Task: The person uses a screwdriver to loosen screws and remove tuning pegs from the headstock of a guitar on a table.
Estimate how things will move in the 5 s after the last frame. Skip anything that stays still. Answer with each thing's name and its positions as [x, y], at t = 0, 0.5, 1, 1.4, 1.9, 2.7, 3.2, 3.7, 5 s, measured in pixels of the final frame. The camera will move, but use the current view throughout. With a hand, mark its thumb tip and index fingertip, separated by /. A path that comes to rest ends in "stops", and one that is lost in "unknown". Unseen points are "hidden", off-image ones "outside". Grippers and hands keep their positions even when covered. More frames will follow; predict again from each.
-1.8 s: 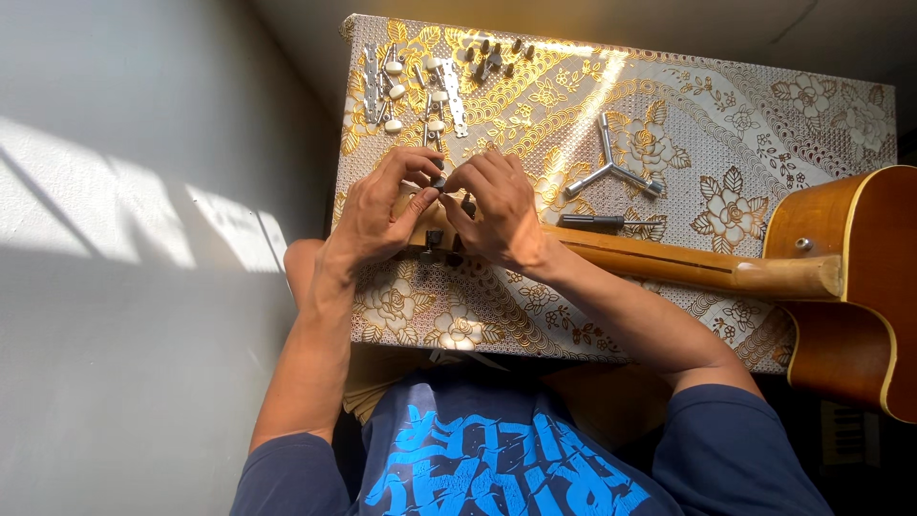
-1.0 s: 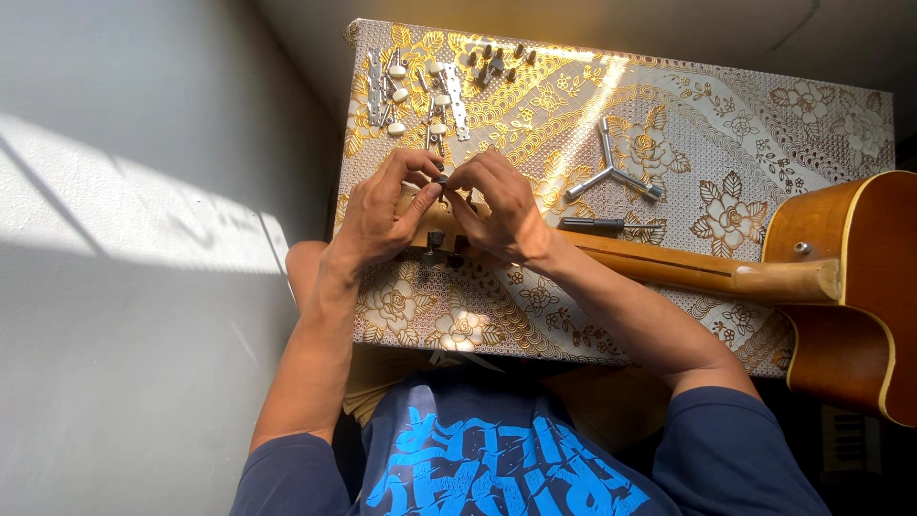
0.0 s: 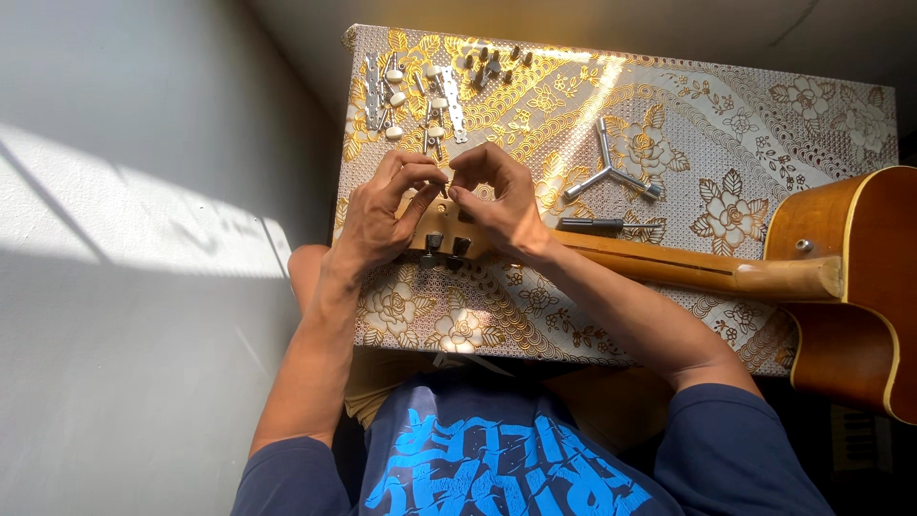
black tuning peg: [447, 182] [436, 177] [438, 180] [440, 180] [436, 174] [448, 176] [489, 71] [509, 88] [509, 88]
screwdriver with clear red handle: hidden hidden hidden hidden hidden hidden [501, 186] [501, 192] [457, 234]
left hand: [436, 187]/[446, 178] [434, 182]/[438, 171] [439, 184]/[439, 177] [434, 183]/[436, 177] [426, 178]/[434, 173] [431, 187]/[434, 169] [430, 189]/[428, 172] [447, 217]/[447, 203] [455, 217]/[467, 211]
right hand: [447, 194]/[451, 166] [439, 190]/[437, 181] [441, 192]/[443, 187] [442, 194]/[446, 189] [443, 178]/[441, 175] [450, 177]/[453, 179] [506, 73]/[507, 84] [491, 176]/[508, 158] [470, 221]/[463, 211]

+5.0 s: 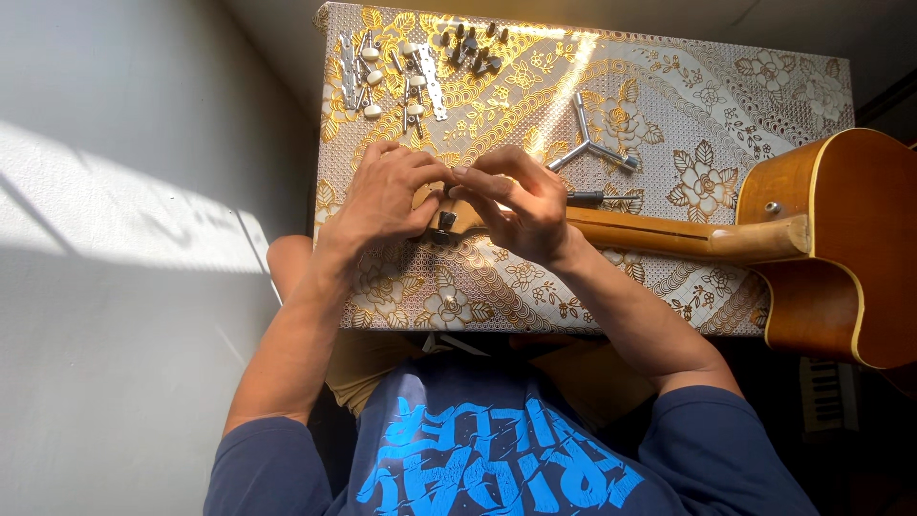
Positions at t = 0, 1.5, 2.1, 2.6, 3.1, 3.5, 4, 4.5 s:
screwdriver with clear red handle: [457, 181] [487, 153] [483, 142] stops
left hand: [442, 193]/[454, 186] [459, 184]/[458, 176] [456, 195]/[460, 191] stops
right hand: [460, 188]/[454, 176] [475, 172]/[470, 163] [482, 164]/[481, 155] [473, 179]/[482, 164] [469, 178]/[475, 160] [479, 166]/[477, 151] stops

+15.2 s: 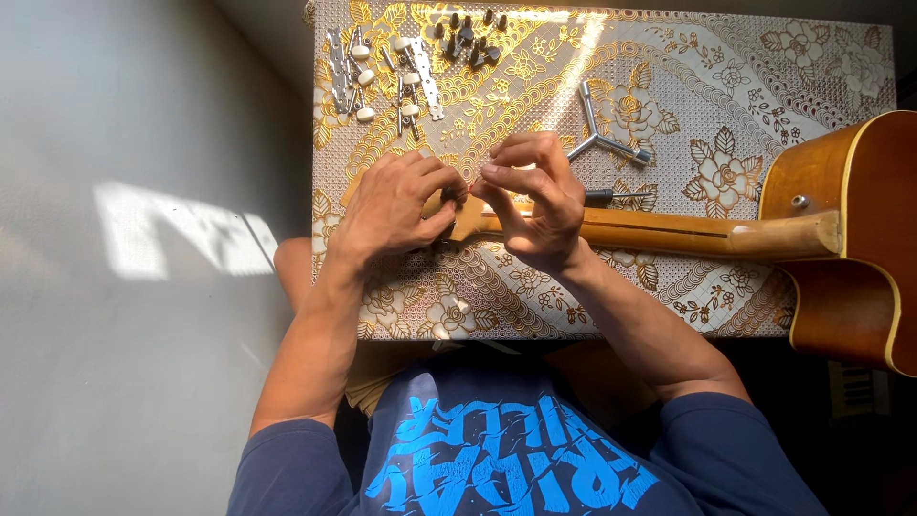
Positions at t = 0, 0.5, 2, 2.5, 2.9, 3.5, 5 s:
right hand: [477, 186]/[483, 174] [479, 186]/[482, 175] [481, 186]/[484, 176] [479, 184]/[485, 173] [492, 188]/[485, 178] [494, 173]/[502, 157] [476, 177]/[474, 163]

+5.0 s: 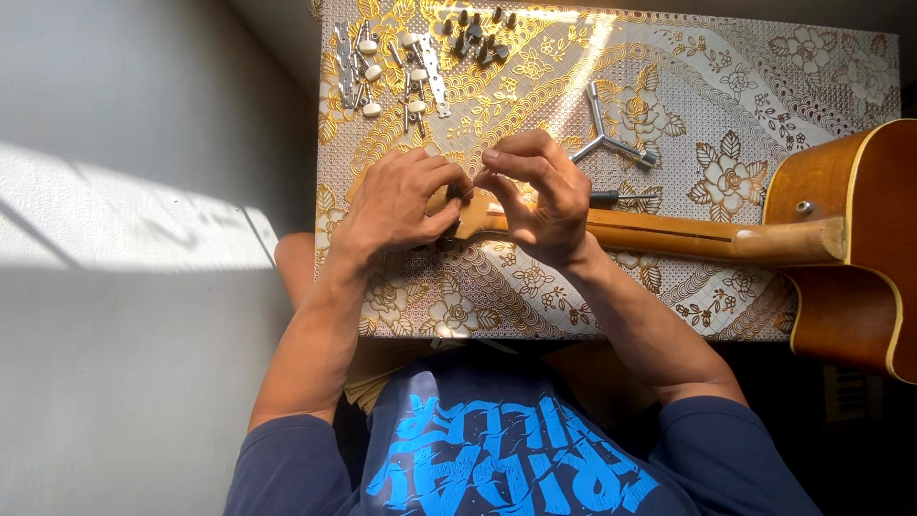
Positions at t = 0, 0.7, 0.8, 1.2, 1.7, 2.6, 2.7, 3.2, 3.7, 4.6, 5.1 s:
screwdriver with clear red handle: [480, 176] [480, 178] [479, 178] [483, 176] [482, 181] [482, 166] [480, 165] [504, 165] stops
left hand: [460, 205]/[462, 194] [460, 203]/[460, 196] [458, 203]/[460, 195] [460, 203]/[462, 196] [461, 203]/[461, 196] [457, 175]/[462, 171] [455, 178]/[460, 175] [454, 176]/[467, 169] [446, 195]/[467, 169] [456, 187]/[462, 162] [461, 192]/[462, 170]
right hand: [483, 174]/[482, 160] [486, 179]/[484, 166] [480, 180]/[487, 167] [489, 175]/[485, 165] [485, 181]/[482, 170] [487, 160]/[486, 171] [480, 183]/[486, 182] [462, 198]/[469, 208] [461, 198]/[468, 194] [467, 187]/[468, 179] [473, 180]/[470, 179]

